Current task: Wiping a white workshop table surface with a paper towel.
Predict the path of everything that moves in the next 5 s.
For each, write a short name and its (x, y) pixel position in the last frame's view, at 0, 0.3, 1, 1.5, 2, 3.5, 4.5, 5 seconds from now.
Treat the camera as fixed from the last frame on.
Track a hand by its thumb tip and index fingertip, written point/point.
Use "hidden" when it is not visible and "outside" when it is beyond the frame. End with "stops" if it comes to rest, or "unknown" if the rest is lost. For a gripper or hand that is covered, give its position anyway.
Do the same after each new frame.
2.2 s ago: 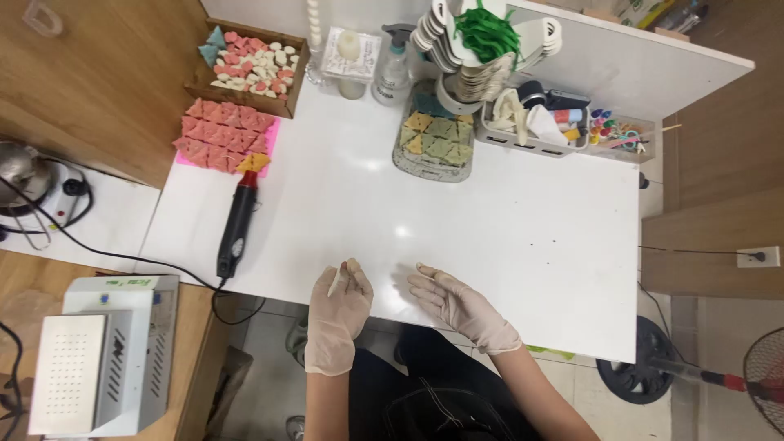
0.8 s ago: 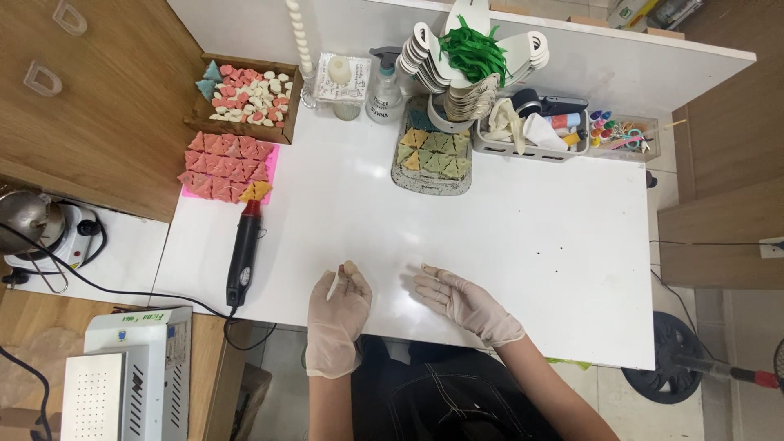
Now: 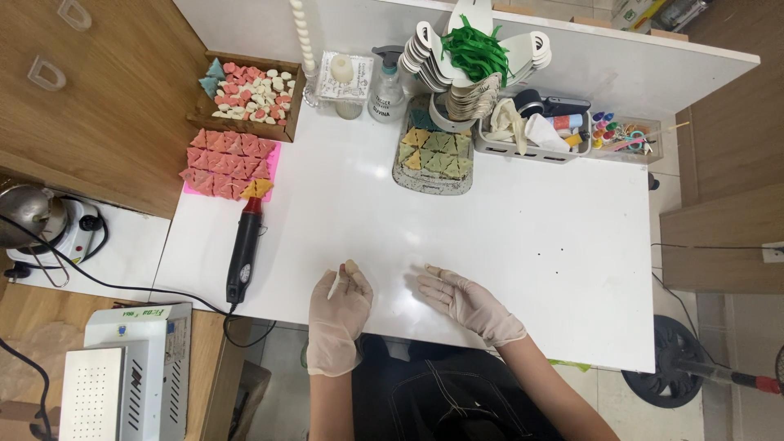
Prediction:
white paper towel: (541, 132) (541, 132) (541, 132) (541, 132) (588, 110) (432, 257) (417, 261) (418, 279)
left hand: (333, 271)/(343, 266) (337, 271)/(347, 264) (350, 274)/(362, 267) (359, 305)/(376, 296) (369, 298)/(382, 289) (429, 249)/(430, 238) (399, 253)/(410, 246) (387, 272)/(402, 273)
right hand: (445, 271)/(424, 267) (452, 268)/(432, 264) (501, 233)/(482, 227) (572, 169)/(564, 161) (596, 116)/(599, 112) (458, 255)/(455, 237) (432, 250)/(428, 248) (442, 256)/(424, 240)

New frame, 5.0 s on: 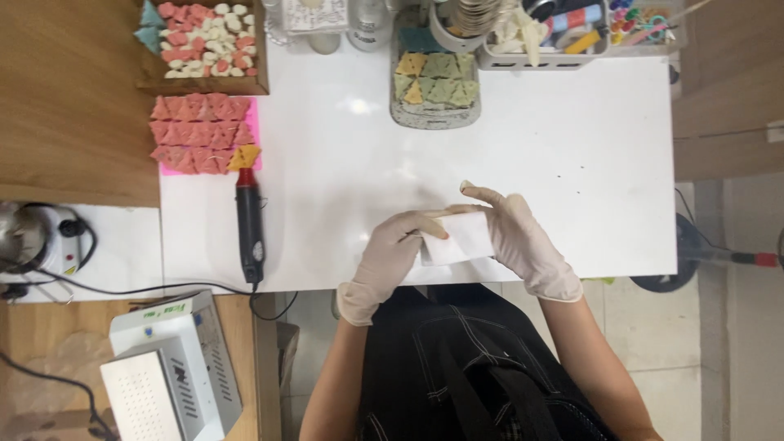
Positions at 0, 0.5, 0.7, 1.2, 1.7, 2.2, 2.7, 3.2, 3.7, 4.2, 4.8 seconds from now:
white paper towel: (457, 238) (463, 212) (437, 192) (341, 132) (343, 243) (314, 71) (336, 213) stops
pale green triangular wax piece: (403, 83) (403, 83) (403, 83) (403, 83) (403, 83) (403, 83) (403, 83) (375, 56) (377, 56) (393, 55) (399, 51)
left hand: (420, 235)/(438, 234) (274, 243)/(305, 224) (242, 242)/(275, 231) (279, 235)/(294, 231) (239, 263)/(251, 257) (263, 284)/(275, 277) (272, 273)/(285, 267) (280, 274)/(293, 267) (285, 270)/(299, 264) (291, 269)/(304, 263) (295, 267)/(307, 261)
right hand: (487, 212)/(461, 196) (475, 204)/(464, 199) (438, 203)/(428, 186) (349, 155)/(336, 128) (353, 253)/(335, 234) (321, 97)/(315, 68) (339, 243)/(328, 218) (353, 55)/(378, 50) (353, 57)/(369, 43) (367, 66)/(376, 48) (377, 64)/(381, 16)

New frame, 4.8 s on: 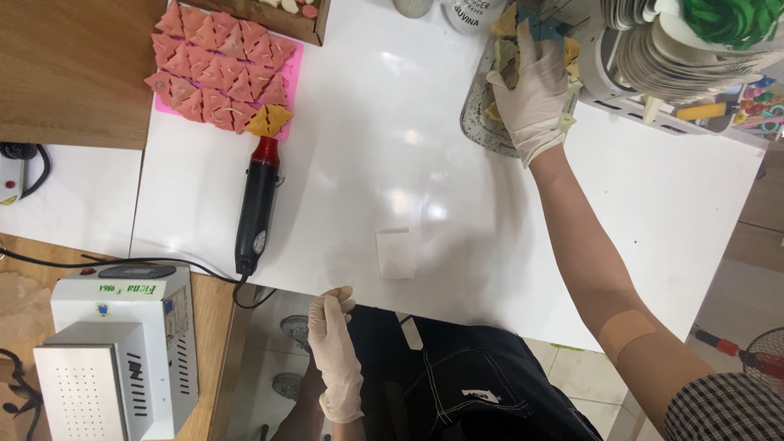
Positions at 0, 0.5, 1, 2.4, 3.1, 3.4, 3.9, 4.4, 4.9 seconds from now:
white paper towel: (397, 252) (405, 197) (438, 43) (332, 151) (303, 208) (292, 250) (301, 85) (314, 32) (305, 256)
black and red heat gun: (256, 207) (256, 207) (256, 207) outside (49, 429) (55, 417) (48, 432) stops
left hand: (330, 299)/(342, 290) (333, 297)/(347, 289) (301, 292)/(310, 282) (45, 430)/outside (69, 426)/(6, 423) (81, 419)/outside (250, 331)/(240, 324) (276, 336)/(283, 329) (307, 324)/(313, 321)
right hand: (490, 77)/(525, 23) (383, 245)/(398, 204) (404, 59)/(447, 35) (332, 189)/(332, 144) (318, 236)/(310, 198) (310, 286)/(294, 250) (313, 125)/(304, 91) (325, 66)/(313, 31) (330, 248)/(299, 239)

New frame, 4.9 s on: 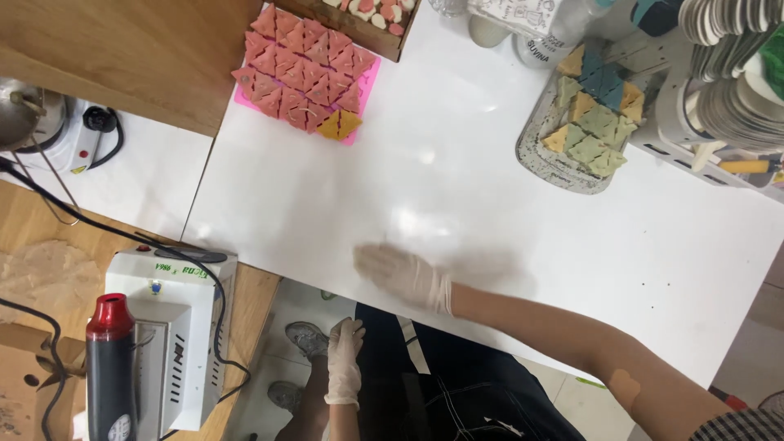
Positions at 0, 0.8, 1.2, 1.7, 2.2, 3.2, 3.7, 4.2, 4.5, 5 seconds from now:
white paper towel: (370, 255) (372, 232) (315, 254) (305, 292) (292, 250) (304, 266) (200, 197) (257, 153) (304, 169) (360, 158)
left hand: (348, 325)/(349, 323) (362, 340)/(365, 334) (364, 355)/(367, 347) (340, 361)/(345, 355) (340, 361)/(346, 353) (296, 346)/(298, 334) (247, 362)/(250, 346) (278, 356)/(282, 341) (297, 346)/(302, 333) (313, 306)/(322, 290)
right hand: (388, 251)/(362, 239) (387, 253)/(364, 238) (328, 282)/(304, 264) (317, 312)/(290, 297) (303, 272)/(286, 249) (308, 296)/(288, 270) (215, 230)/(186, 211) (261, 177)/(246, 149) (306, 198)/(297, 169) (370, 184)/(352, 163)

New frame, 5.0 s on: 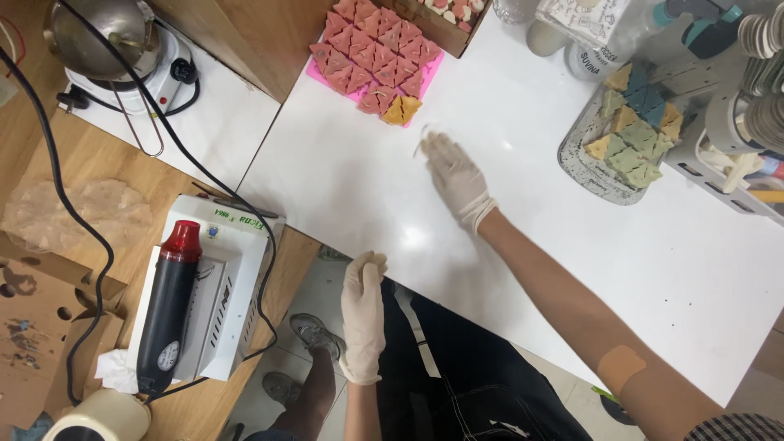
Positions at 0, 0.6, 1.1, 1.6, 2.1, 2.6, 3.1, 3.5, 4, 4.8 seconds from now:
white paper towel: (430, 138) (411, 151) (414, 258) (471, 324) (500, 341) (453, 249) (503, 288) (458, 218) (525, 279) (569, 347)
left hand: (369, 265)/(375, 253) (359, 96)/(371, 100) (344, 245)/(352, 230) (369, 370)/(370, 356) (410, 363)/(411, 349) (428, 345)/(427, 333) (428, 339)/(426, 328) (406, 341)/(405, 332) (428, 330)/(429, 322) (438, 344)/(436, 336)
right hand: (433, 164)/(422, 141) (424, 184)/(403, 161) (423, 285)/(398, 268) (468, 335)/(455, 326) (502, 348)/(488, 340) (471, 283)/(452, 268) (509, 303)/(491, 291) (469, 242)/(452, 227) (533, 295)/(516, 283) (578, 357)/(557, 344)

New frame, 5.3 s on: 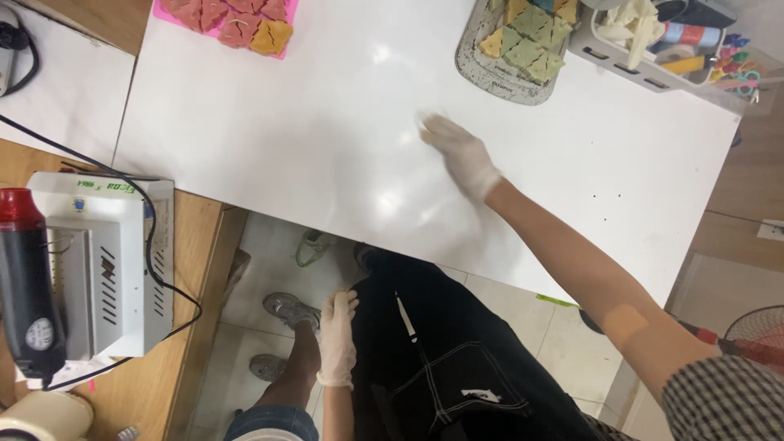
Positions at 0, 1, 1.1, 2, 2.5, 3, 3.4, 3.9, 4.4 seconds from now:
white paper towel: (428, 123) outside (423, 5) (433, 46) (417, 78) (444, 63) (514, 119) (519, 250) (517, 131)
left hand: (341, 293)/(345, 287) (354, 258)/(356, 254) (359, 254)/(361, 251) (357, 265)/(357, 261) (368, 269)/(367, 266) (379, 263)/(378, 258) (383, 267)/(377, 263) (392, 275)/(388, 271) (384, 284)/(381, 280)
right hand: (451, 147)/(424, 133) (422, 5)/outside (418, 43)/(417, 11) (427, 81)/(422, 45) (420, 113)/(409, 82) (424, 103)/(434, 70) (493, 143)/(511, 112) (513, 272)/(512, 246) (497, 170)/(503, 141)

